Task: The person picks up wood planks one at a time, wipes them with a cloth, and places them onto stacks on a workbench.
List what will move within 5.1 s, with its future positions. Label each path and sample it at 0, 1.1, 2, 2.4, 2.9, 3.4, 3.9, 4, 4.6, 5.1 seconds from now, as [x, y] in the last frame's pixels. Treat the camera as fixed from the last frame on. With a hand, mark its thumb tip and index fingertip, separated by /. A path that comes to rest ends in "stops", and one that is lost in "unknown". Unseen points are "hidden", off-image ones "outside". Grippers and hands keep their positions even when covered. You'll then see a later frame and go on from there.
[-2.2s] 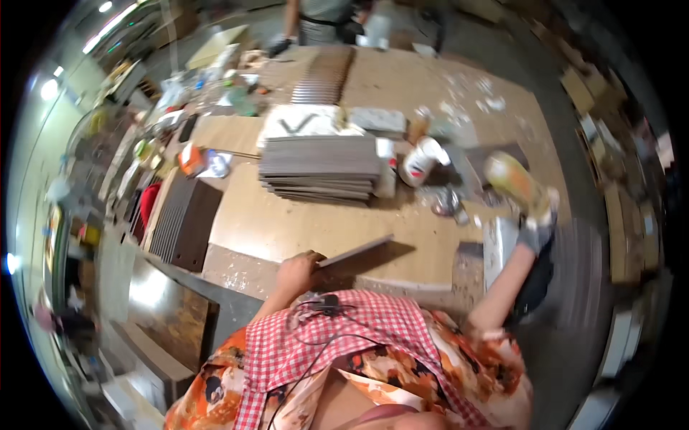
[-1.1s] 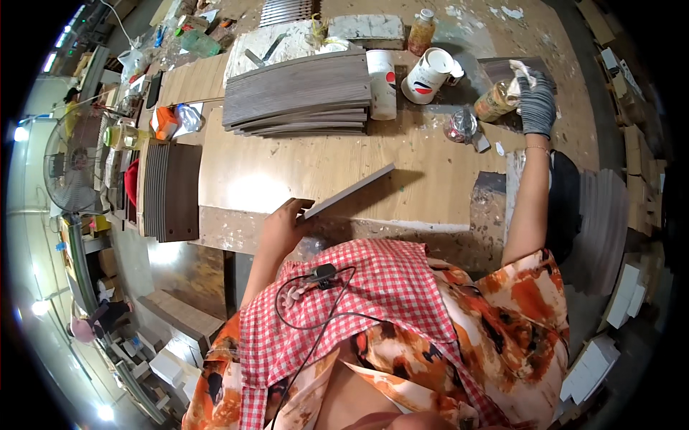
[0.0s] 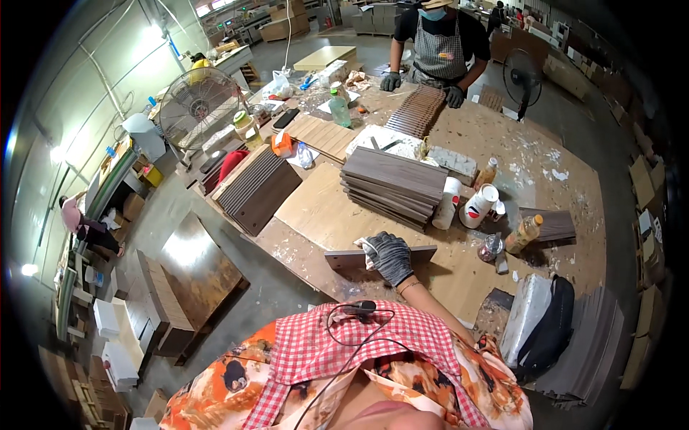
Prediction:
gray-brown wood plank: [379, 258] [378, 258] [377, 259] [392, 256] [390, 256] [380, 263] [387, 261] [389, 263] [388, 265] [393, 259]
white cloth rag: [367, 250] [366, 250] [375, 249] [342, 250] [353, 247] [418, 254] [331, 253] [331, 255] [402, 248] [359, 250]
left hand: [274, 329]/[272, 327] [281, 308]/[281, 310] [337, 270]/[340, 249] [349, 267]/[354, 261] [348, 266]/[349, 262] [346, 269]/[352, 264] stops
right hand: [366, 247]/[365, 242] [367, 249]/[365, 241] [375, 244]/[372, 239] [343, 249]/[345, 240] [357, 245]/[358, 240] [422, 248]/[425, 246] [333, 252]/[333, 243] [334, 255]/[334, 245] [392, 247]/[404, 242] [364, 250]/[363, 241]

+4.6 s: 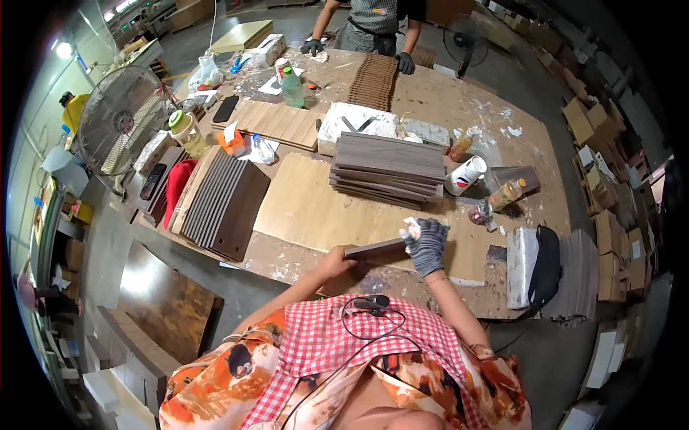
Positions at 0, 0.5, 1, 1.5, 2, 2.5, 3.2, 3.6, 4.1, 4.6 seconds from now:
white cloth rag: [411, 230] [367, 242] [362, 240] [432, 225] [466, 234] [456, 232] [363, 262] [358, 258] [460, 266] [471, 263]
left hand: [354, 263]/[358, 257] [354, 260]/[359, 255] [349, 262]/[353, 257] [342, 265]/[347, 255] [360, 263]/[361, 259] [365, 239]/[367, 243] [356, 229]/[366, 236] stops
right hand: [402, 231]/[410, 223] [372, 241]/[368, 231] [365, 240]/[362, 233] [431, 228]/[431, 218] [472, 235]/[474, 231] [463, 230]/[467, 226] [363, 272]/[357, 261] [354, 267]/[351, 264] [458, 269]/[455, 260] [489, 230]/[498, 224]

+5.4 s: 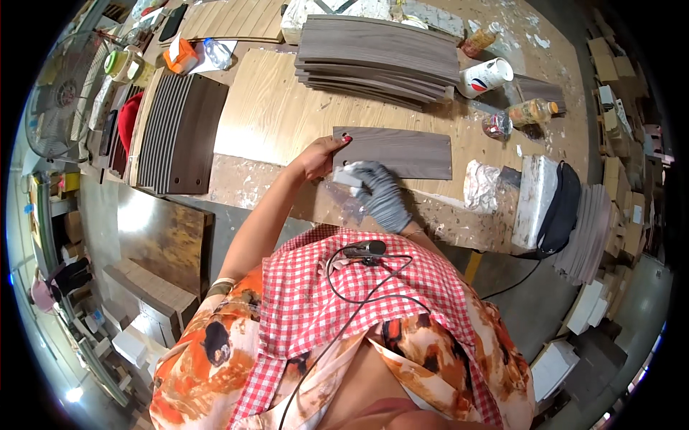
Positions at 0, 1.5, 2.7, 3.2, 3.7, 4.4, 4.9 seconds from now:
gray-brown wood plank: [392, 153] [393, 154] [392, 154] [394, 153] [395, 151] [393, 154] [406, 149]
white cloth rag: [482, 186] [482, 186] [456, 170] [338, 176] [360, 171] [400, 163] [489, 176]
small gray sanding block: [347, 178] [507, 164] [512, 151] stops
left hand: [346, 136]/[352, 148] [346, 138]/[352, 145] [344, 134]/[355, 142] [350, 135]/[357, 144] [345, 133]/[355, 141] [352, 147]/[353, 140] [355, 166]/[363, 150]
right hand: [358, 189]/[352, 170] [505, 166]/[510, 161] [451, 179]/[459, 166] [338, 185]/[330, 175] [364, 181]/[356, 170] [403, 164]/[400, 157] [494, 170]/[496, 162]

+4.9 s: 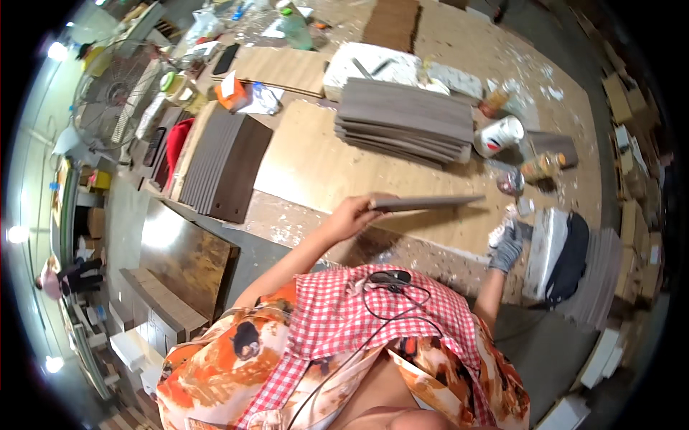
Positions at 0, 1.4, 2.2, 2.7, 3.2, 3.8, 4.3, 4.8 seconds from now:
gray-brown wood plank: [424, 203] [416, 212] stops
white cloth rag: [502, 231] [386, 217] [491, 243] stops
small gray sanding block: [524, 206] [524, 206] [524, 207] [527, 203] [388, 239] [421, 247] [418, 243] [490, 246]
left hand: [378, 215]/[386, 202] [372, 196]/[371, 200] [367, 194]/[356, 204] [371, 197]/[363, 204] [378, 197]/[364, 206] [381, 199]/[370, 205] [380, 198]/[367, 205] [379, 197]/[373, 202]
right hand: [508, 225]/[510, 217] [377, 226]/[374, 220] [521, 207]/[522, 203] [521, 203]/[526, 202] [381, 246]/[393, 228] [418, 252]/[428, 236] [415, 250]/[424, 232] [484, 254]/[495, 245]

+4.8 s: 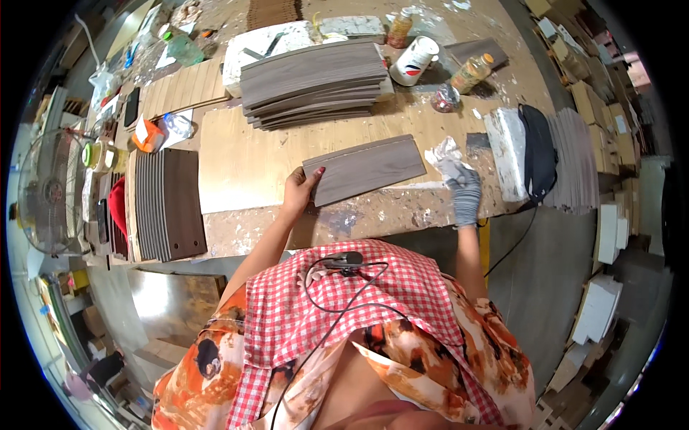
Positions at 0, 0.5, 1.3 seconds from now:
small gray sanding block: [449, 168] [349, 147] [423, 131]
right hand: [449, 179]/[456, 166] [356, 160]/[355, 140] [420, 140]/[423, 127]

